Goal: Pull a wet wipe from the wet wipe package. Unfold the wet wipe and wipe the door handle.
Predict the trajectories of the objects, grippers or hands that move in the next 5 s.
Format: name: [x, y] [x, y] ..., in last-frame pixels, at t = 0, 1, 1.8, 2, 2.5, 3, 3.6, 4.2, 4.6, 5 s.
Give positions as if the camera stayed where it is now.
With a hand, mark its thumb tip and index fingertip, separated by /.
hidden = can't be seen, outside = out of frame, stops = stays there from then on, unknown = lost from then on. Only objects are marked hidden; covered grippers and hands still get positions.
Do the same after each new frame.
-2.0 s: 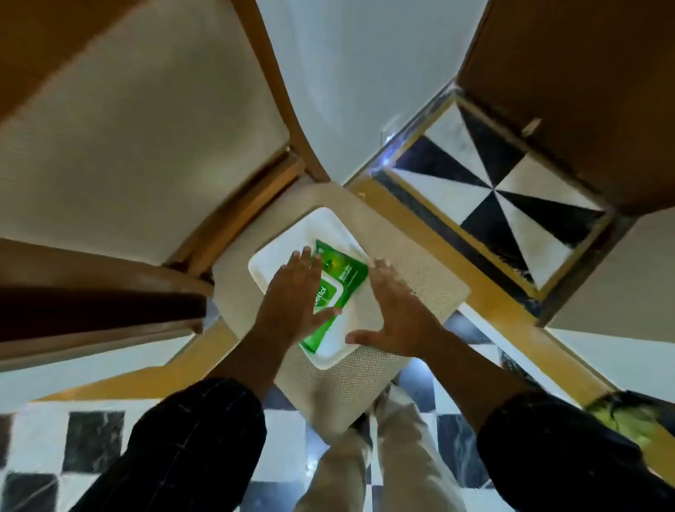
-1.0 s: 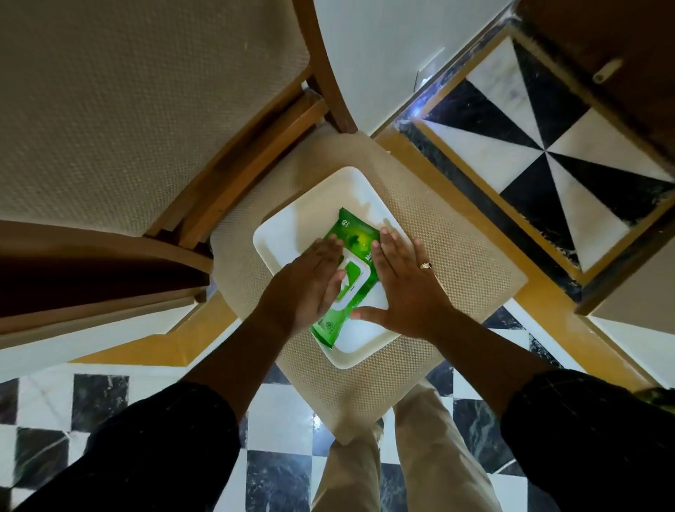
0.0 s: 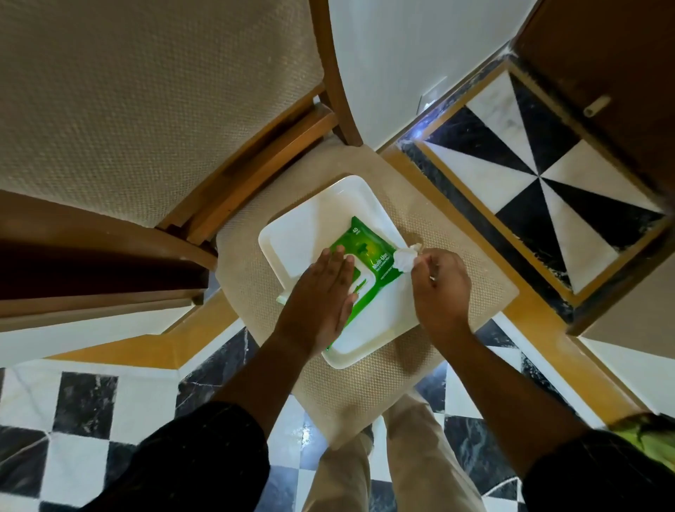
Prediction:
white wet wipe: [405, 259] [454, 275] hidden hidden hidden hidden hidden hidden hidden hidden
left hand: [351, 293]/[345, 258] [405, 276]/[439, 257] unknown
right hand: [422, 259]/[418, 262] [490, 295]/[484, 213] unknown

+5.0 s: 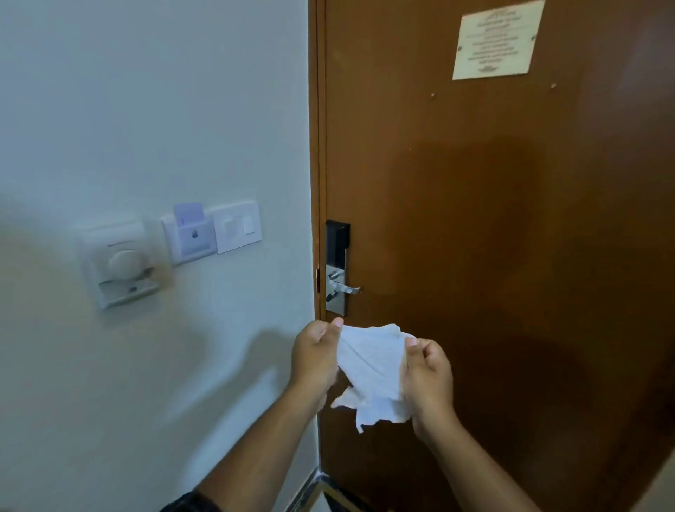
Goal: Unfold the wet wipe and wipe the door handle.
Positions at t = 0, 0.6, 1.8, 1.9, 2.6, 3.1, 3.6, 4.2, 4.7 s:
white wet wipe: [372, 373] [361, 317] [341, 277] [339, 290] [340, 276] [334, 282] [333, 278] [335, 284] [336, 287]
left hand: [332, 314]/[340, 334] [334, 281]/[333, 292] [325, 249]/[325, 258] [327, 261]/[322, 269] [346, 239]/[337, 214] [365, 196]/[349, 169] stops
right hand: [413, 336]/[405, 345] [385, 307]/[382, 286] [354, 286]/[355, 267] [355, 294]/[354, 276] [333, 282]/[333, 285] [324, 283]/[333, 290] [326, 281]/[337, 285] [335, 284]/[344, 291] [334, 287]/[343, 290]

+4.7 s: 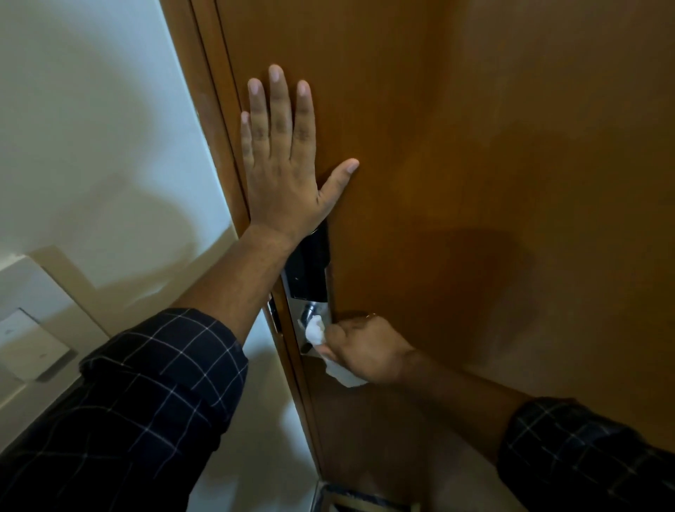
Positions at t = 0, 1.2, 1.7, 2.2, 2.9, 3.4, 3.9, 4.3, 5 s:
white wet wipe: [322, 342] [306, 315] [298, 331] [300, 320] [331, 363] [344, 360] [367, 353] [360, 338] [375, 423]
right hand: [319, 347]/[334, 342] [303, 327]/[314, 325] [307, 342]/[303, 300] [313, 348]/[305, 312] [318, 346]/[332, 342] [331, 350]/[345, 342] [366, 344]/[367, 330] [366, 352]/[362, 311] [375, 378]/[377, 365]

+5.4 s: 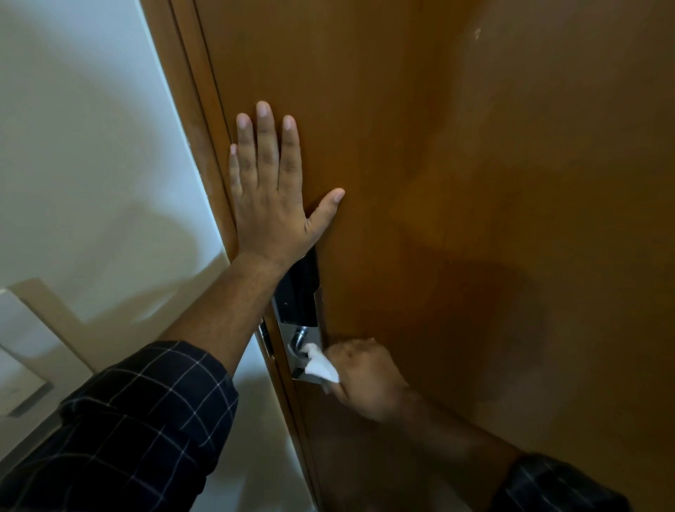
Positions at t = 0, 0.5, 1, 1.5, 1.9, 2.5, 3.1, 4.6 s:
white wet wipe: [321, 364] [369, 348] [294, 355] [293, 358] [296, 370] [311, 376] [280, 360] [314, 365]
right hand: [328, 377]/[333, 362] [364, 348]/[362, 349] [312, 378]/[309, 356] [314, 395]/[332, 390] [279, 427]/[296, 344] [329, 378]/[304, 358] [311, 376]/[292, 340] [329, 382]/[338, 362]

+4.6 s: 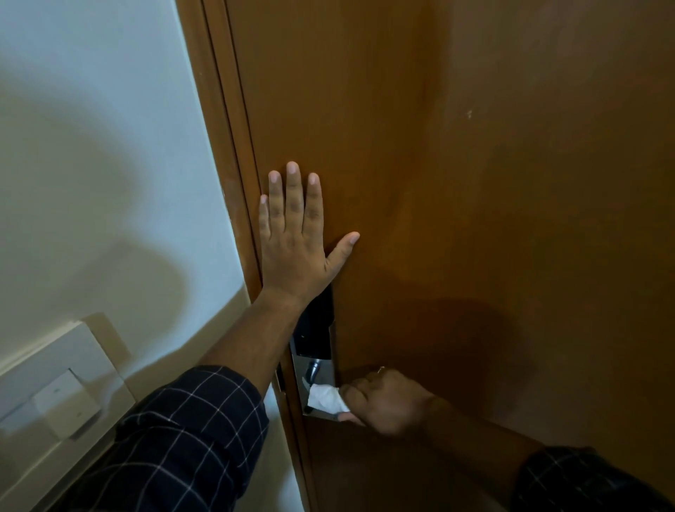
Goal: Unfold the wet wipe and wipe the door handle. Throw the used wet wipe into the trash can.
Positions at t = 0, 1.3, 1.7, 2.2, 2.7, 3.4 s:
white wet wipe: [328, 399] outside outside hidden hidden hidden
left hand: [352, 227]/[308, 174] outside outside unknown
right hand: [343, 416]/[350, 396] outside outside unknown

